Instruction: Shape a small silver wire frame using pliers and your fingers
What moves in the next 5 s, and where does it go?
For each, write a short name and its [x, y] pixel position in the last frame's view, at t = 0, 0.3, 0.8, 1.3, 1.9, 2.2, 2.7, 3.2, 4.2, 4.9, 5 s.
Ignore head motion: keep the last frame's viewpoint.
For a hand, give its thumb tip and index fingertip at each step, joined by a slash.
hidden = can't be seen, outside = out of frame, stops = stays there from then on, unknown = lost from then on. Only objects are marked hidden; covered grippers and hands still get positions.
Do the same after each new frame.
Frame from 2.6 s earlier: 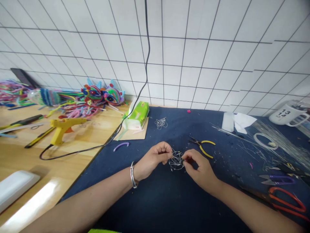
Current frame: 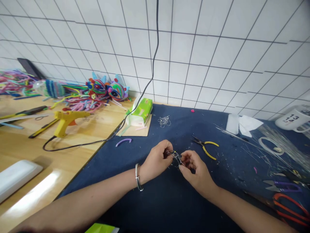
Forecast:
small silver wire frame: [176, 158] [178, 162] [179, 164] [177, 166] [178, 165] [178, 165] [177, 166] [177, 169] [177, 172] [176, 167] [175, 167]
left hand: [172, 156]/[173, 154] [173, 156]/[174, 154] [173, 158]/[177, 155] [172, 159]/[178, 155] [171, 158]/[175, 155] [173, 161]/[176, 156] [175, 162]/[176, 156] [175, 164]/[177, 160] [177, 167]/[178, 161] [173, 162]/[176, 156] [174, 159]/[175, 156]
right hand: [181, 167]/[182, 158] [189, 160]/[183, 152] [184, 166]/[182, 158] [181, 168]/[180, 161] [184, 164]/[182, 158] [185, 162]/[181, 156] [186, 162]/[186, 158] [187, 166]/[184, 164] [184, 168]/[183, 168] [183, 166]/[181, 164] [184, 165]/[182, 164]

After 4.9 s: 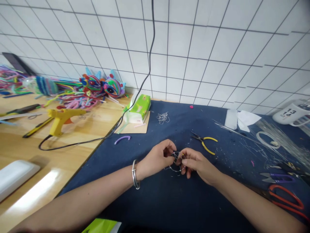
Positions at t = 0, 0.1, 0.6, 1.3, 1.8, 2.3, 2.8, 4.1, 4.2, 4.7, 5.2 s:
left hand: [173, 158]/[175, 152] [174, 155]/[175, 152] [176, 158]/[176, 156] [177, 157]/[178, 155] [175, 153]/[175, 150] [173, 152]/[174, 150] [176, 157]/[175, 157] [173, 152]/[174, 154] [172, 152]/[175, 153] [172, 160]/[176, 153] [175, 162]/[176, 152]
right hand: [183, 162]/[180, 160] [184, 160]/[182, 159] [184, 162]/[182, 161] [185, 156]/[184, 160] [185, 157]/[186, 159] [185, 161]/[186, 160] [183, 158]/[187, 158] [184, 160]/[180, 158] stops

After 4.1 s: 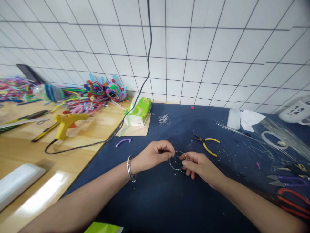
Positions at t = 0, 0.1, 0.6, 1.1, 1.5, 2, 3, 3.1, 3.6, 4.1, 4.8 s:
small silver wire frame: [177, 161] [177, 160] [178, 161] [176, 160] [177, 158] [177, 159] [179, 157] [179, 157] [183, 150] stops
left hand: [172, 154]/[173, 156] [171, 154]/[174, 155] [171, 163]/[175, 155] [175, 164]/[175, 154] [174, 162]/[171, 153] [174, 158]/[171, 152] [171, 154]/[174, 154] [172, 153]/[174, 153] [171, 154]/[172, 159] [179, 157]/[179, 162] [177, 158]/[175, 158]
right hand: [183, 162]/[180, 160] [183, 162]/[180, 161] [183, 161]/[180, 159] [183, 161]/[180, 158] [184, 160]/[181, 158] [184, 162]/[181, 158] [184, 158]/[181, 156] [184, 158]/[181, 156] [190, 152]/[187, 150] stops

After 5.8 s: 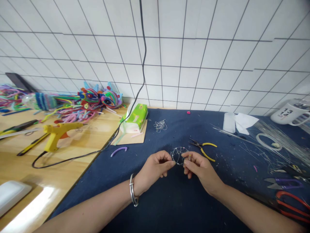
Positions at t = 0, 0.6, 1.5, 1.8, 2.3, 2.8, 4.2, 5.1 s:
left hand: [175, 162]/[171, 164] [172, 162]/[175, 163] [176, 167]/[181, 166] [176, 165]/[179, 168] [178, 168]/[176, 171] [172, 160]/[172, 162] [175, 162]/[176, 160] [173, 161]/[175, 158]
right hand: [187, 161]/[183, 156] [186, 162]/[184, 156] [182, 166]/[182, 159] [182, 166]/[182, 159] [185, 163]/[183, 159] [187, 160]/[185, 157] [185, 164]/[184, 157] [186, 163]/[185, 157]

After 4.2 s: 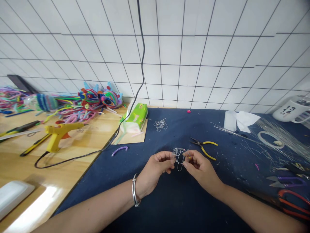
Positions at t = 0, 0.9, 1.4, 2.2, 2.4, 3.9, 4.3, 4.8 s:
left hand: [175, 161]/[176, 159] [173, 160]/[175, 157] [175, 159]/[175, 157] [175, 158]/[176, 158] [177, 161]/[176, 160] [175, 161]/[172, 154] [174, 157]/[171, 156] [173, 159]/[170, 161]

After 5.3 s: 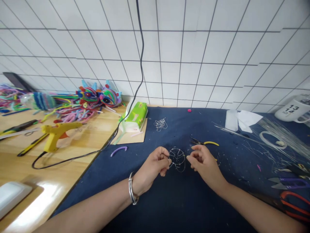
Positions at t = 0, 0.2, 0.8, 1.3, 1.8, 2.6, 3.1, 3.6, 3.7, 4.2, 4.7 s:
left hand: [171, 162]/[170, 157] [173, 160]/[170, 153] [176, 165]/[175, 160] [176, 162]/[174, 167] [174, 160]/[173, 165] [174, 159]/[173, 163] [174, 159]/[172, 164] [173, 159]/[170, 166] stops
right hand: [190, 157]/[192, 150] [186, 171]/[184, 167] [183, 178]/[178, 175] [181, 182]/[178, 179] [182, 174]/[180, 171] [185, 178]/[179, 175] [182, 182]/[178, 178] [184, 181]/[179, 177] [184, 179]/[179, 176] [184, 178]/[179, 175] [183, 173]/[179, 171]

